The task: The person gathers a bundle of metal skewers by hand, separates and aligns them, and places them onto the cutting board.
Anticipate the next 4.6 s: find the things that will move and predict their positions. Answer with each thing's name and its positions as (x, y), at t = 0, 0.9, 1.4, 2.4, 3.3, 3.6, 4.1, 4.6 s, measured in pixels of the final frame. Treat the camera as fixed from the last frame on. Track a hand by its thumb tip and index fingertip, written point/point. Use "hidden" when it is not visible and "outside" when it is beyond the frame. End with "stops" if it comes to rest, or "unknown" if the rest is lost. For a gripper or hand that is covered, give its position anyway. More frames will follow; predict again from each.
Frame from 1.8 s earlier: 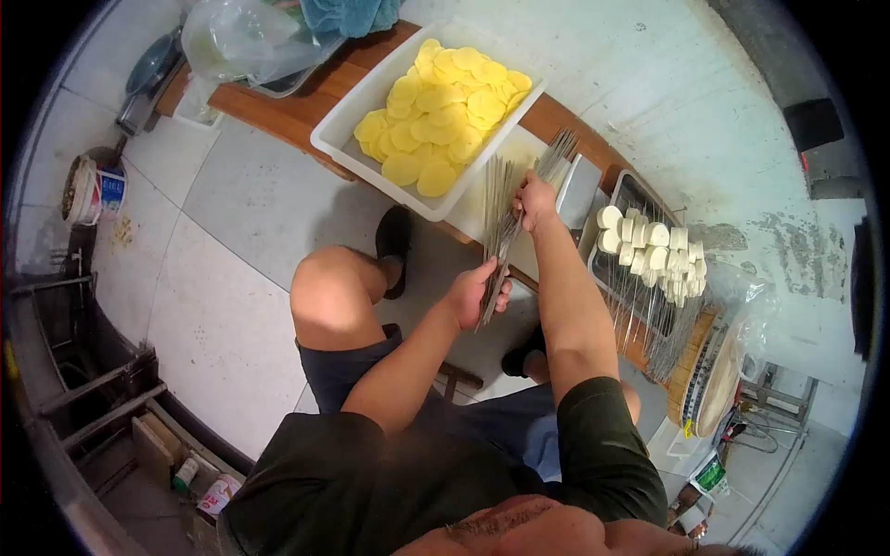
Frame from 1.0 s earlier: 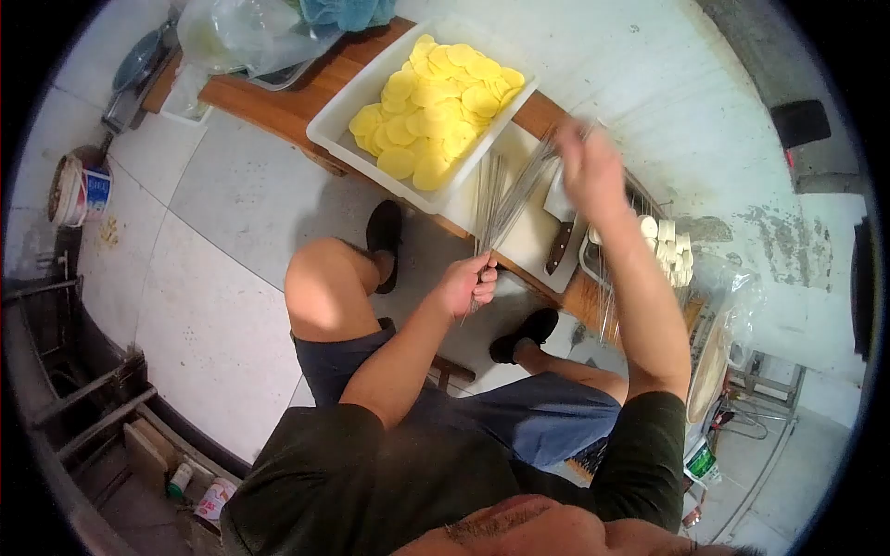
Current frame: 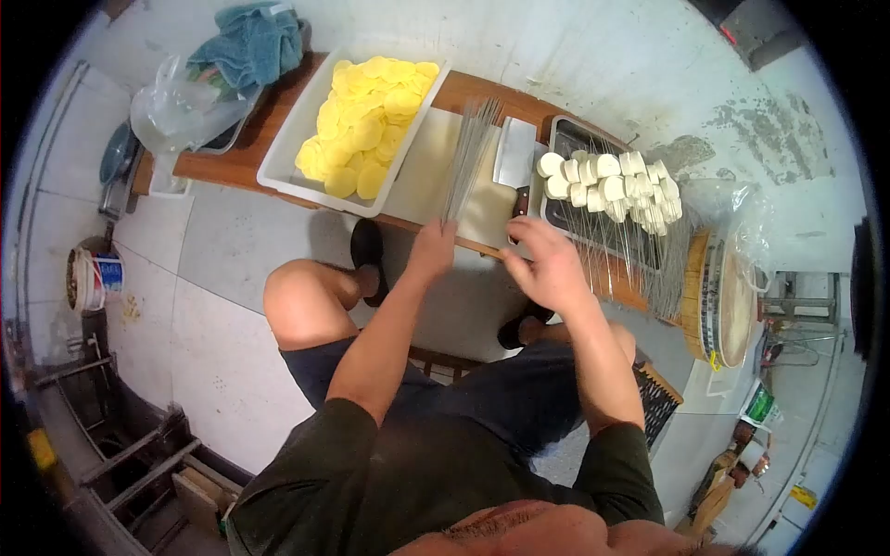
left hand: (452, 221)/(446, 229) (572, 217)/(568, 223) (702, 465)/(702, 484) (719, 486)/(714, 488) (716, 498)/(719, 491) (698, 507)/(695, 500) (682, 505)/(707, 498) (714, 497)/(704, 497)
right hand: (512, 251)/(516, 229) (659, 221)/(652, 229) (677, 228)/(666, 238) (687, 230)/(676, 246) (684, 231)/(673, 247) (670, 222)/(660, 224) (656, 219)/(653, 218) (644, 215)/(643, 214)

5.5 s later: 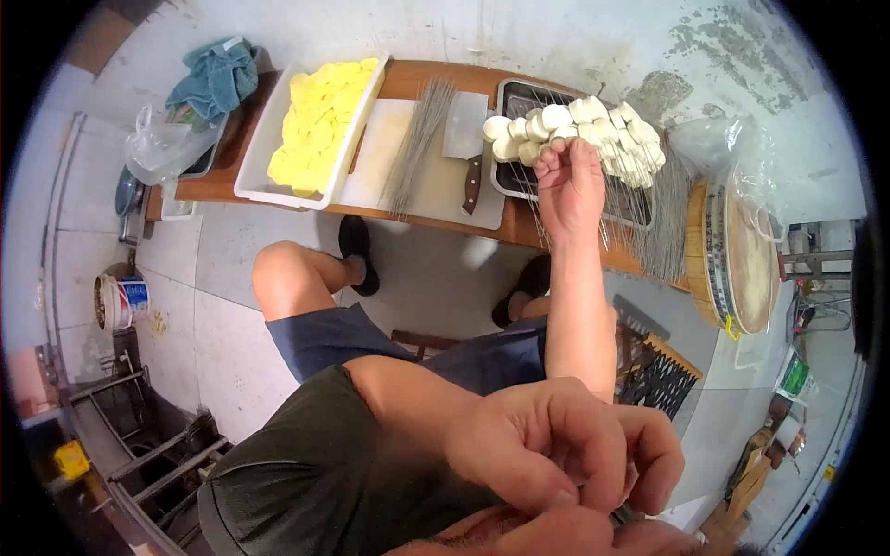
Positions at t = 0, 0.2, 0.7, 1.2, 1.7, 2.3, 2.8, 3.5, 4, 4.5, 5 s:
bundle of metal skewers: hidden hidden hidden (670, 209) (668, 211) (692, 216) (720, 230) (617, 114) (444, 94) (448, 132) (461, 135)
left hand: (541, 527)/(556, 536) (529, 485)/(541, 490) (414, 228)/(407, 232) (396, 213)/(389, 218) (499, 273)/(497, 274) (565, 358)/(605, 360) (516, 296)/(522, 292) (416, 171)/(398, 155) (417, 120)/(421, 119) (451, 135)/(443, 144) (462, 161)/(459, 160)
right hand: (578, 145)/(568, 145) (579, 144)/(567, 145) (735, 219)/(731, 224) (657, 234)/(673, 246) (662, 239)/(669, 238) (697, 239)/(696, 245) (718, 267)/(714, 278) (613, 167)/(602, 176) (435, 152)/(441, 157) (430, 163)/(440, 147) (437, 109)/(437, 116)

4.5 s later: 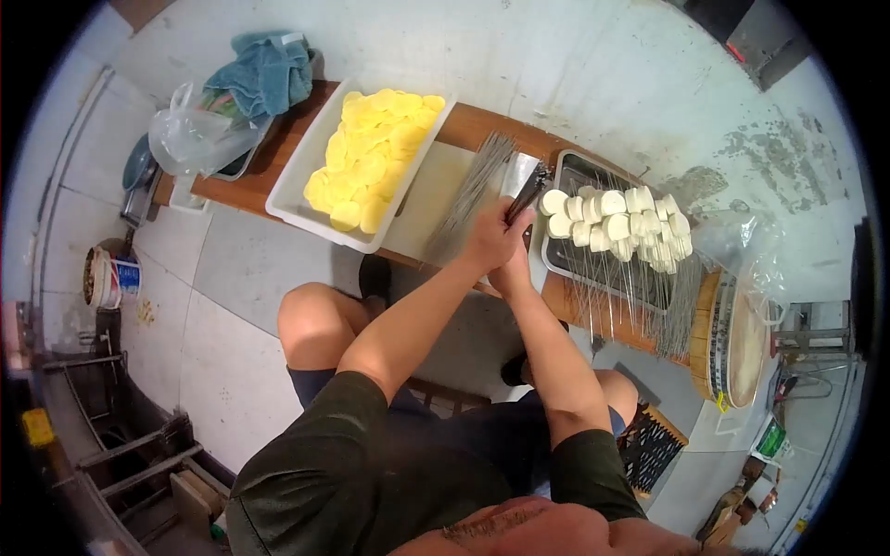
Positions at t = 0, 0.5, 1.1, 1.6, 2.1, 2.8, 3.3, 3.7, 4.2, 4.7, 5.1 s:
bundle of metal skewers: (520, 204) (539, 215) (578, 240) (559, 203) (561, 194) (561, 194) (557, 185) (554, 185) stops
left hand: (530, 213)/(517, 218) (527, 236)/(522, 233) (522, 299)/(519, 310) (511, 276)/(504, 280) (518, 265)/(516, 268) (520, 264)/(513, 268) (520, 257)/(513, 260) (517, 258)/(512, 259) (515, 252)/(509, 256) (512, 249)/(508, 254) (517, 257)/(513, 258)
right hand: (492, 229)/(502, 214) (533, 190)/(528, 195) (617, 190)/(598, 197) (602, 192)/(587, 187) (613, 189)/(598, 180) (623, 195)/(608, 186) (622, 192)/(623, 179) (617, 185)/(607, 175) (617, 189)/(620, 176) (618, 189)/(621, 179) (615, 183)/(619, 171)

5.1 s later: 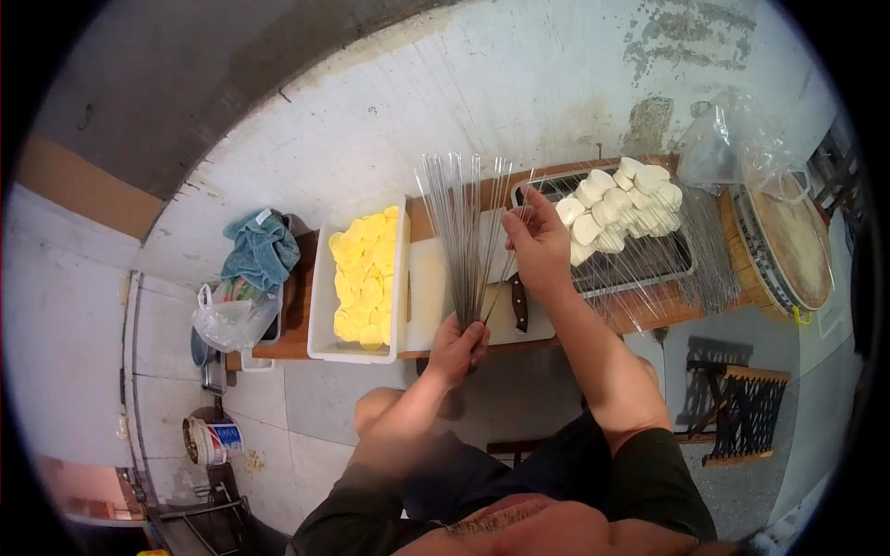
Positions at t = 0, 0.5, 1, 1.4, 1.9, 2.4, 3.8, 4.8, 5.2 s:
bundle of metal skewers: (463, 247) (476, 250) (473, 249) (472, 249) (478, 249) stops

